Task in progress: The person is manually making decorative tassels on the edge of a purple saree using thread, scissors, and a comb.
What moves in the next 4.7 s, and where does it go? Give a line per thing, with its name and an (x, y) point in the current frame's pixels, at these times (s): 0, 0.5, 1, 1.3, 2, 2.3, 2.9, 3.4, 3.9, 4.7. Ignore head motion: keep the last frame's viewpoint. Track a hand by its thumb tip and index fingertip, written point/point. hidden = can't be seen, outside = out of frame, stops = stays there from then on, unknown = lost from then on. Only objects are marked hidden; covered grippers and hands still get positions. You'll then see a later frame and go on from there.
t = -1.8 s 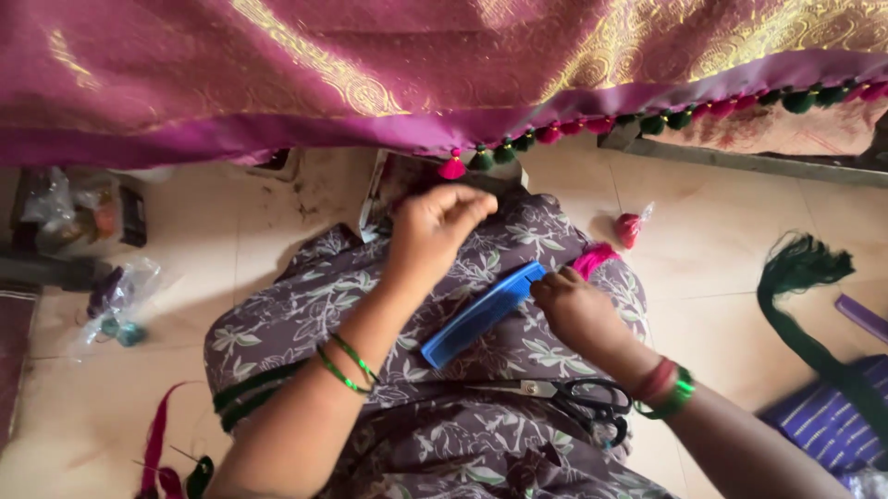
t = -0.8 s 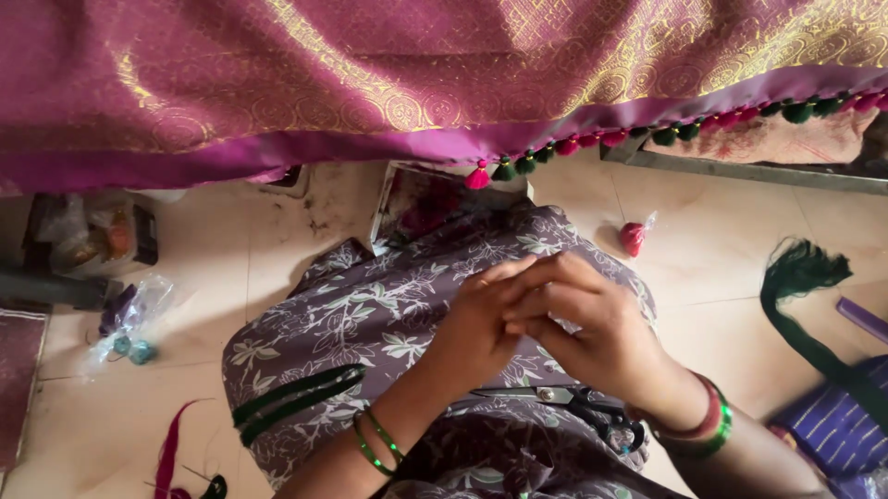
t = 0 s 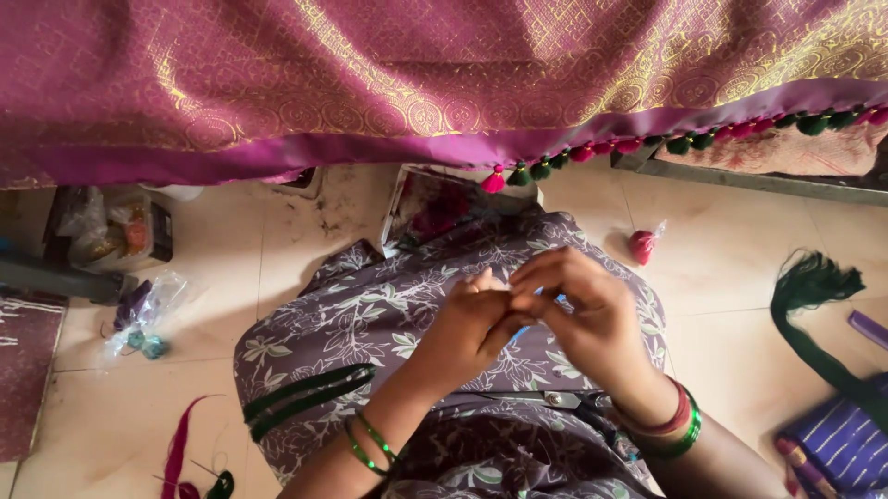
magenta silk thread bundle: (588, 266) (599, 238) (474, 246) (477, 254) (471, 253) (507, 248) (501, 248) (490, 249) (478, 251) (493, 231)
purple and gold saree: (479, 86) (479, 86) (486, 112) (478, 124) (458, 128) (481, 130) (473, 130) (470, 116) (482, 112) (481, 116)
left hand: (527, 322)/(519, 308) (458, 248)/(448, 242) (481, 212)/(484, 212) (487, 219)/(490, 224) (485, 187)/(488, 196) (493, 203)/(497, 217) (492, 212)/(494, 221) (489, 205)/(497, 228) (484, 195)/(494, 214) (490, 194)/(496, 228)
right hand: (520, 300)/(522, 294) (657, 209)/(654, 208) (511, 215)/(513, 229) (509, 228)/(505, 231) (500, 216)/(495, 210) (511, 215)/(506, 213) (511, 220)/(508, 218) (516, 234)/(529, 228) (508, 210)/(519, 202) (560, 160)/(559, 164)

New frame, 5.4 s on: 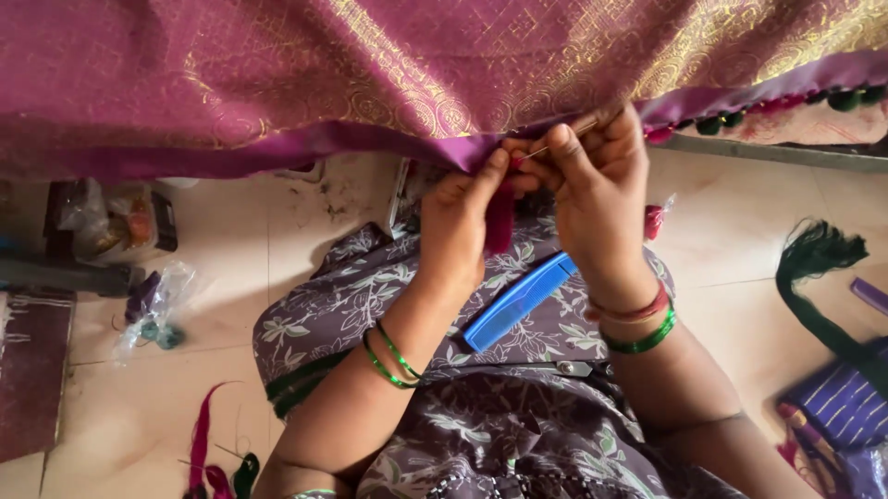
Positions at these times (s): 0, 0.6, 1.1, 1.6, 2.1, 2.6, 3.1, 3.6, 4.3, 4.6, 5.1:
blue plastic comb: (520, 301) (520, 301) (520, 301) (520, 301) (520, 301) (516, 302) (513, 307) (531, 323) (623, 227) (607, 193) (597, 195)
magenta silk thread bundle: (501, 215) (660, 91) (566, 253) (488, 200) (480, 222) (487, 214) (479, 200) (475, 192) (474, 221) (489, 184) (484, 198)
thin metal hook needle: (544, 148) (855, 0) hidden hidden hidden hidden hidden hidden hidden hidden hidden
left hand: (502, 157)/(517, 173) (500, 164)/(510, 187) (490, 203)/(509, 180) (489, 194)/(505, 194) (479, 172)/(488, 171) (491, 167)/(492, 172) (482, 154)/(483, 155) (491, 157)/(492, 157) (494, 156)/(505, 172) (486, 151)/(495, 157) (485, 153)/(495, 161)
right hand: (578, 116)/(587, 123) outside/(874, 13) (710, 286)/(683, 295) (521, 211)/(496, 216) (501, 184)/(487, 188) (518, 319)/(502, 286) (526, 313)/(502, 288) (528, 329)/(509, 305) (569, 247)/(544, 261) (563, 201)/(536, 186) (559, 212)/(532, 211)

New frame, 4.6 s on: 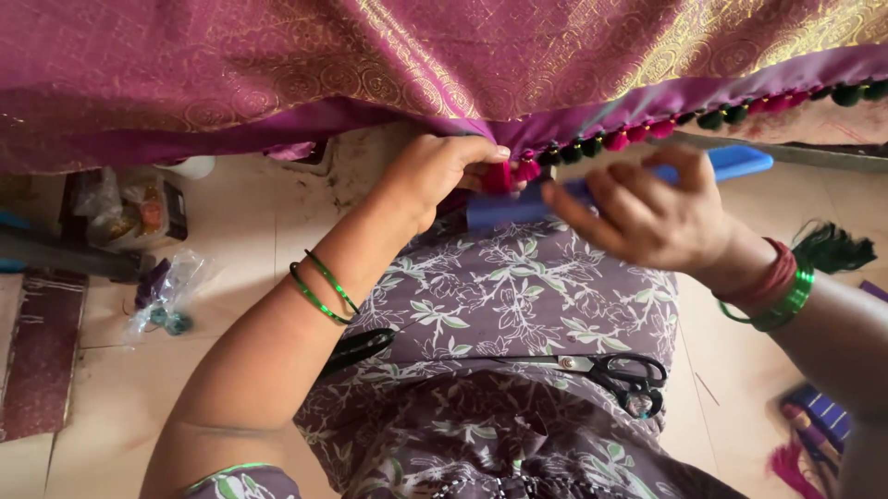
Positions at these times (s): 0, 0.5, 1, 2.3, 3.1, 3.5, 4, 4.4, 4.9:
blue plastic comb: (620, 187) (607, 189) (599, 203) (604, 176) (558, 330) stops
magenta silk thread bundle: (497, 180) (492, 194) (489, 202) (492, 213) (494, 212) (490, 210) (497, 220) stops
left hand: (494, 146)/(503, 153) (493, 149)/(503, 157) (495, 145)/(505, 155) (496, 149)/(499, 156) (495, 190)/(512, 197) (490, 186)/(490, 167) (496, 189)/(500, 185) (502, 172)/(505, 174) (500, 188)/(495, 181)
right hand: (572, 198)/(545, 182) (567, 209)/(540, 207) (563, 209)/(536, 211) (567, 188)/(541, 171) (535, 176)/(514, 183) (501, 181)/(504, 178) (517, 160)/(505, 159) (505, 195)/(510, 208) (508, 157)/(498, 162)

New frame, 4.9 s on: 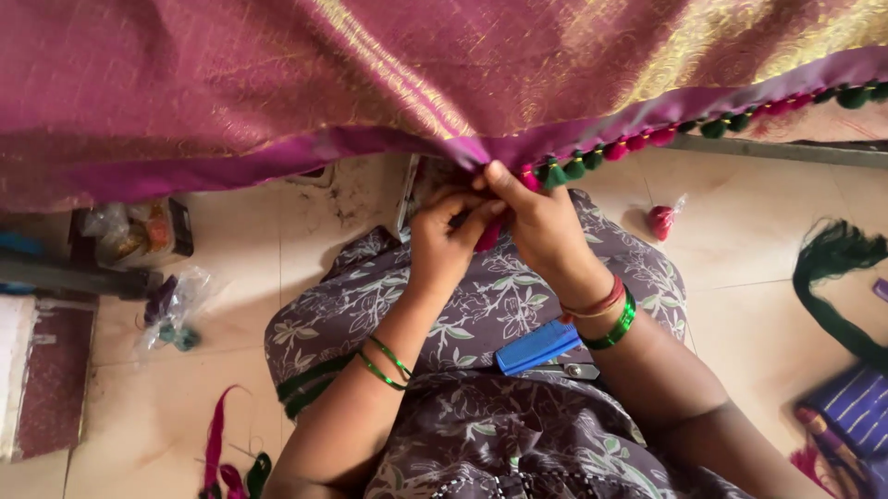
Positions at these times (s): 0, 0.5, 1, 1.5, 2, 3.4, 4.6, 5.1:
magenta silk thread bundle: (490, 230) (512, 224) (519, 188) (505, 217) (502, 231) (507, 207) hidden (460, 231)
purple and gold saree: (488, 86) (476, 93) (474, 85) (470, 82) (495, 94) (488, 106) (467, 60) (460, 82)
left hand: (493, 200)/(488, 194) (499, 184)/(509, 186) (519, 172)/(520, 171) (517, 177)/(513, 173) (501, 180)/(511, 182) (501, 183)/(514, 188) (471, 182)/(473, 167) (467, 187)/(472, 184)
right hand: (499, 170)/(491, 175) (517, 213)/(517, 234) (512, 29)/(523, 26) (519, 41)/(503, 33) (525, 235)/(528, 229) (506, 265)/(518, 214) (460, 168)/(444, 146) (479, 184)/(477, 163)

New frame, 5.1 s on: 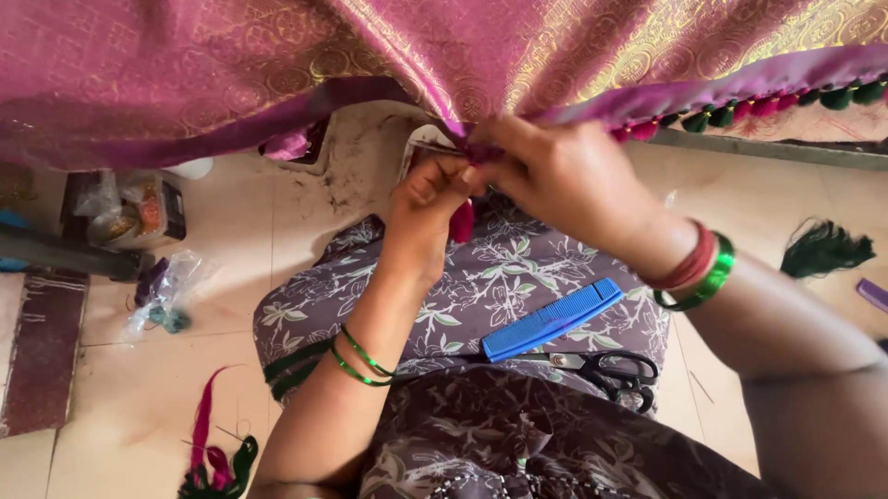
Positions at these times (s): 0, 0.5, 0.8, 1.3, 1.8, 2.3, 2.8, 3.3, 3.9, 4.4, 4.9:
magenta silk thread bundle: (461, 218) (457, 222) (463, 218) (451, 183) (475, 219) (468, 211) (466, 208) (474, 198) (480, 198) (472, 206) (459, 192)
purple and gold saree: (465, 67) (483, 75) (479, 52) (467, 40) (487, 77) (482, 47) (477, 73) stops
thin gold tying thread: hidden (494, 183) hidden hidden hidden hidden (483, 166) (482, 169) (468, 164) (466, 160) (464, 156)
left hand: (469, 174)/(474, 171) (476, 174)/(477, 167) (476, 177)/(471, 175) (465, 173)/(464, 169) (476, 186)/(475, 180) (471, 173)/(465, 171) (476, 177)/(477, 170) (459, 173)/(456, 172) (454, 162)/(448, 167) (473, 171)/(475, 152) (449, 160)/(445, 156)
right hand: (482, 169)/(482, 148) (532, 196)/(518, 187) (484, 163)/(456, 151) (474, 145)/(447, 125) (540, 195)/(524, 187) (462, 139)/(462, 137) (502, 164)/(502, 161) (493, 160)/(494, 162) (488, 164)/(491, 166) stops

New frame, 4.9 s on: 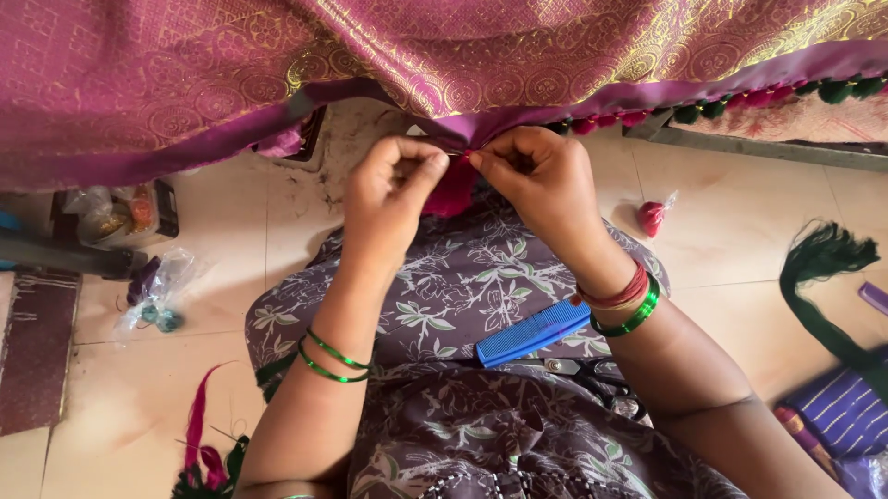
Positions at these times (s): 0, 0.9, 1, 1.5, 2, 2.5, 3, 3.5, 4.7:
magenta silk thread bundle: (452, 190) (473, 178) (479, 171) (480, 192) (481, 213) (474, 210) (465, 206) (477, 202) hidden
thin gold tying thread: (458, 154) (479, 164) (482, 165) hidden hidden hidden (469, 145) (492, 178) hidden
left hand: (443, 157)/(439, 153) (484, 200)/(476, 198) (488, 196)/(481, 193) (484, 192)/(477, 188) (468, 180)/(463, 178) (480, 185)/(480, 184) (495, 199)/(489, 191) (456, 168)/(477, 141) (474, 175)/(477, 165)
right hand: (479, 161)/(484, 160) (516, 174)/(513, 166) (515, 197)/(510, 188) (501, 183)/(486, 172) (491, 181)/(461, 167) (501, 190)/(495, 167) (505, 149)/(517, 146) (504, 192)/(503, 181) (511, 185)/(501, 174)

